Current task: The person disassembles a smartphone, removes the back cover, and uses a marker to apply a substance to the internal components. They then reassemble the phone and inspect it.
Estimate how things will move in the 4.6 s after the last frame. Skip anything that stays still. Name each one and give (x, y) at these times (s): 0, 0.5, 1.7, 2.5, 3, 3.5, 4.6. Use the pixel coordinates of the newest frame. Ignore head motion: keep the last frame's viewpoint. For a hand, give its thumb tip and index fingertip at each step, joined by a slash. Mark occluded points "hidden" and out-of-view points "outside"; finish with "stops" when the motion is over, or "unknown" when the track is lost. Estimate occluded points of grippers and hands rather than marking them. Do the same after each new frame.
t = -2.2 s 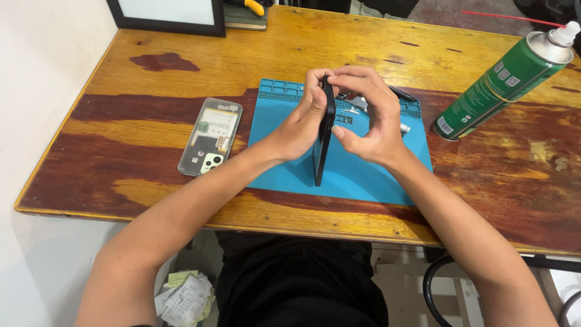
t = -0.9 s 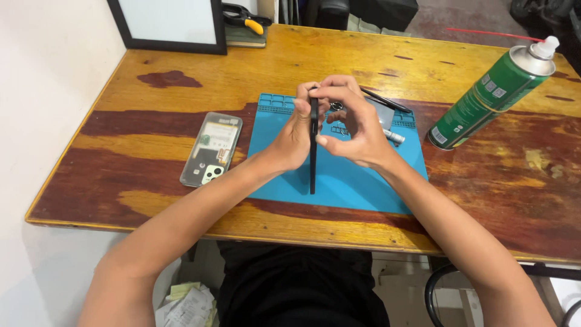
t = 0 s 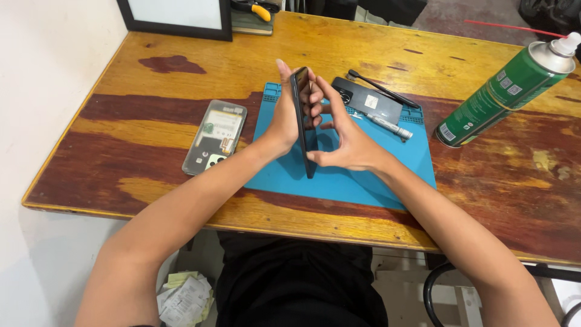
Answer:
smartphone body with exposed battery: (304, 122) (303, 118) (288, 91) (286, 91) (293, 99) (292, 95) (302, 104)
black plastic phone midframe: (300, 122) (298, 118) (286, 85) (284, 87) (290, 95) (289, 92) (305, 102)
left hand: (276, 63)/(313, 85) (272, 57)/(311, 77) (244, 38)/(290, 39) (226, 51)/(287, 52) (239, 65)/(287, 65) (236, 69)/(276, 69) (277, 56)/(284, 78)
right hand: (310, 159)/(315, 78) (309, 171)/(318, 82) (332, 116)/(315, 92) (313, 131)/(317, 85) (304, 144)/(316, 85) (309, 133)/(326, 81) (330, 135)/(320, 115)

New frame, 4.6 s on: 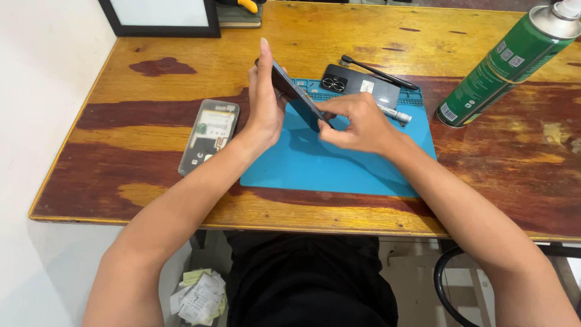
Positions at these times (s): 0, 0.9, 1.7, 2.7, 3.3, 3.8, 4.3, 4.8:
smartphone body with exposed battery: (292, 95) (302, 98) (315, 105) (305, 110) (283, 101) (287, 101) (297, 101) (281, 110)
black plastic phone midframe: (295, 94) (310, 94) (343, 96) (351, 90) (348, 81) (385, 89) (367, 89) (369, 91)
left hand: (261, 48)/(273, 70) (289, 57)/(288, 66) (313, 86)/(306, 78) (288, 81)/(305, 57) (237, 53)/(286, 49) (244, 52)/(288, 59) (272, 46)/(294, 60) (263, 62)/(273, 78)
right hand: (323, 125)/(312, 105) (320, 109)/(325, 87) (329, 102)/(330, 87) (346, 78)/(342, 55) (365, 57)/(371, 28) (390, 53)/(382, 45) (362, 89)/(366, 85) (377, 111)/(377, 106)

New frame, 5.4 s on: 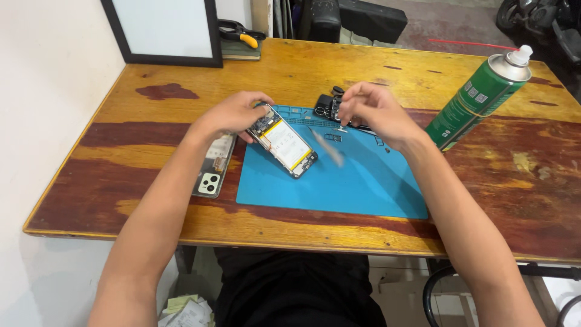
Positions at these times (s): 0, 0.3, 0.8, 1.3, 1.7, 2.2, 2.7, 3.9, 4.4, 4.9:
smartphone body with exposed battery: (282, 141) (286, 149) (301, 164) (320, 171) (319, 171) (310, 171) (304, 167) (310, 170) (311, 171) (315, 174)
silver precision screwdriver: (329, 148) (348, 169) (341, 138) (351, 115) (336, 114) (296, 169) (289, 179) (297, 169) stops
small flex cable: hidden hidden (283, 178) (309, 187) (308, 188) hidden hidden (293, 194) stops
left hand: (269, 108)/(274, 106) (275, 119)/(269, 122) (269, 179)/(284, 138) (292, 191)/(294, 148) (284, 189)/(294, 149) (284, 189)/(292, 151) (282, 186)/(292, 150) stops
right hand: (346, 107)/(345, 103) (331, 166)/(345, 162) (352, 150)/(349, 141) (350, 116)/(353, 116) (334, 107)/(335, 118) (303, 180)/(305, 174) (303, 188)/(305, 179) (307, 178)/(303, 168) stops

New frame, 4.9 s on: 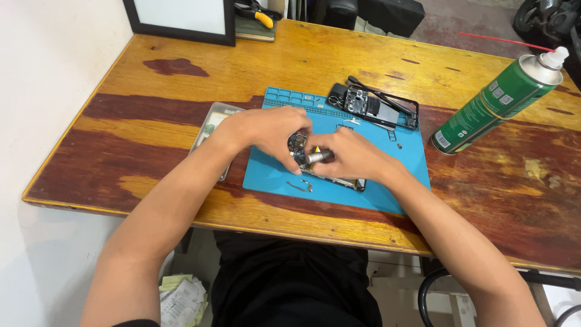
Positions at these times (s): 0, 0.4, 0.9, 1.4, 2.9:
silver precision screwdriver: (318, 157) (311, 156) (311, 158) (328, 150) (319, 149)
right hand: (318, 169)/(314, 158) (311, 166)/(308, 155) (312, 168)/(306, 155) (326, 163)/(313, 147) (320, 158)/(312, 145)

